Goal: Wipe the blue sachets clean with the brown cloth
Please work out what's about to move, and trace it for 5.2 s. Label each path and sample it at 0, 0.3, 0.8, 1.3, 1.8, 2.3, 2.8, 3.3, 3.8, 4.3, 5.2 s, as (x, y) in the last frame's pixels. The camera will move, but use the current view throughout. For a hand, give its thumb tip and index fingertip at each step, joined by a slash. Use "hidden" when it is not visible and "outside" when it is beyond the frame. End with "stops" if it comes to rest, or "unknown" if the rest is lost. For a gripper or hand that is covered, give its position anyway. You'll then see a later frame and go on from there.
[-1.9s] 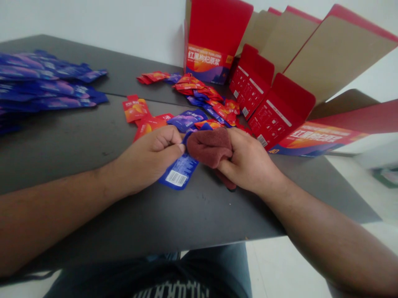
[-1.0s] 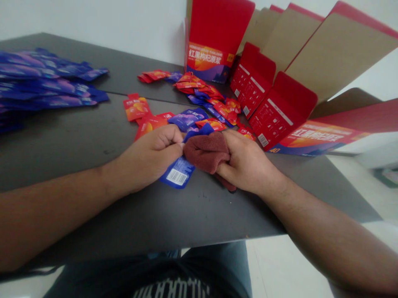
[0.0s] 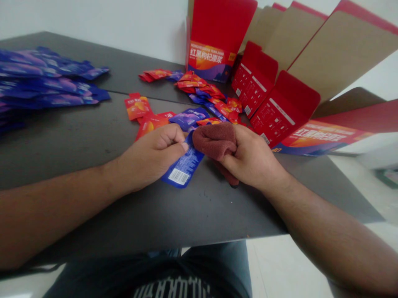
brown cloth: (215, 142) (211, 148) (211, 148) (202, 161) (189, 186) (191, 186) (193, 173) (185, 186) (207, 155) (216, 139) (215, 142)
blue sachet: (187, 160) (185, 163) (185, 163) (187, 149) (192, 146) (191, 139) (194, 136) (195, 140) (185, 152) (190, 156) (189, 159)
left hand: (185, 146)/(181, 151) (185, 145)/(181, 150) (185, 144)/(180, 150) (185, 145)/(178, 150) (186, 145)/(178, 150) (186, 138)/(179, 139) (188, 138)/(179, 141) (189, 140)/(181, 145) (188, 143)/(180, 144) (188, 146)/(179, 148) (188, 146)/(181, 150)
right hand: (216, 154)/(213, 142) (215, 158)/(213, 149) (215, 159)/(217, 154) (210, 166)/(211, 162) (201, 178)/(199, 173) (199, 178)/(196, 171) (202, 172)/(198, 167) (196, 178)/(193, 170) (215, 158)/(214, 153) (221, 150)/(220, 140) (219, 152)/(214, 141)

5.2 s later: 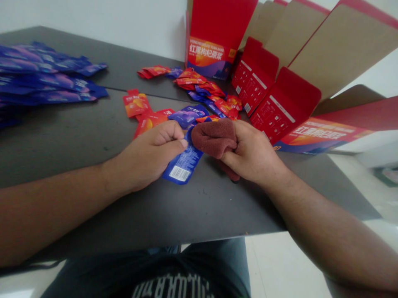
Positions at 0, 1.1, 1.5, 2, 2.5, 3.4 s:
brown cloth: (215, 139) (208, 150) (194, 170) (191, 171) (184, 187) (215, 139)
blue sachet: (188, 156) (184, 160) (193, 138) (194, 136) (191, 138) (187, 151)
right hand: (218, 150)/(213, 139) (215, 156)/(216, 153) (205, 168)/(201, 162) (200, 169)/(197, 163) (193, 178)/(190, 169) (220, 148)/(218, 139)

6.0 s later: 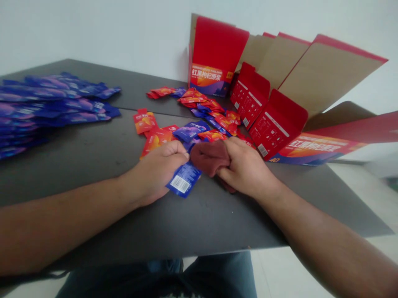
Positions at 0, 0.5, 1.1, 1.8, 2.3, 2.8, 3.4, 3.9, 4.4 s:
brown cloth: (210, 157) (217, 158) (216, 161) (215, 165) (213, 168) (238, 138) (239, 134) (243, 133) (225, 145)
blue sachet: (187, 174) (164, 116) (13, 49) (74, 59) hidden hidden hidden hidden hidden
blue sachet: (191, 131) (191, 131) (191, 131) (191, 131) (191, 131) (191, 131) (192, 131) (195, 130) (198, 163)
left hand: (193, 158)/(187, 158) (152, 104)/(145, 104) (3, 41)/outside (93, 75)/(81, 72) (98, 90)/(89, 89) (170, 114)/(172, 114) (196, 133)/(186, 131) (191, 126)/(187, 128) (195, 154)/(191, 159)
right hand: (218, 165)/(216, 160) (220, 163)/(223, 163) (219, 165)/(222, 165) (219, 167)/(224, 169) (223, 170)/(224, 170) (230, 139)/(230, 131) (234, 134)/(233, 125) (236, 133)/(235, 128) (228, 153)/(224, 147)

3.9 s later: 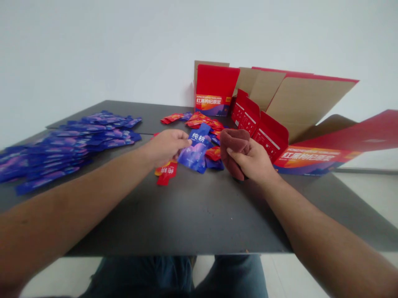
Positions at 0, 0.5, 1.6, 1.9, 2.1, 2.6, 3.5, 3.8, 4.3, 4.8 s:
brown cloth: (234, 149) (220, 159) (200, 187) (206, 168) (200, 183) (207, 166) (201, 183) (208, 166) (204, 173) (209, 161)
blue sachet: (196, 148) (199, 175) (197, 160) (195, 178) (196, 164) (194, 178) (196, 164) (194, 181) (192, 184) (193, 180)
left hand: (194, 145)/(190, 147) (197, 168)/(194, 172) (199, 167)/(191, 169) (201, 170)/(194, 170) (201, 170)/(192, 170) (200, 170)/(194, 169) (198, 170)/(191, 170) (199, 171)/(194, 170) (198, 172)/(192, 172) (197, 171)/(191, 172)
right hand: (228, 149)/(229, 145) (223, 166)/(219, 161) (210, 180)/(204, 177) (213, 171)/(211, 169) (209, 177)/(207, 174) (214, 171)/(209, 166) (211, 179)/(206, 176) (215, 172)/(213, 169) (213, 172)/(213, 169) (215, 168)/(214, 165)

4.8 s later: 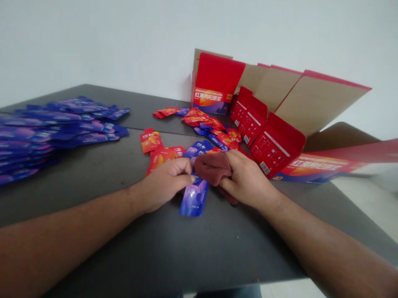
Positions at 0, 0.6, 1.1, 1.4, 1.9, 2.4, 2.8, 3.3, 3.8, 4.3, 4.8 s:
brown cloth: (213, 167) (207, 179) (212, 168) (211, 170) (208, 176) (210, 173) (212, 169) (206, 181) (211, 171) (208, 178) (208, 176)
blue sachet: (195, 191) (193, 197) (195, 191) (195, 192) (194, 196) (194, 194) (195, 191) (192, 199) (194, 193) (192, 197) (192, 196)

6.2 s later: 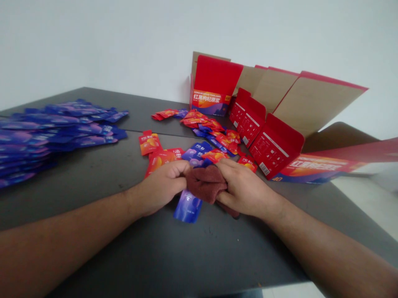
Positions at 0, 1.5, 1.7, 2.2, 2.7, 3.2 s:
brown cloth: (205, 183) (206, 180) (208, 177) (206, 183) (209, 175) (206, 185)

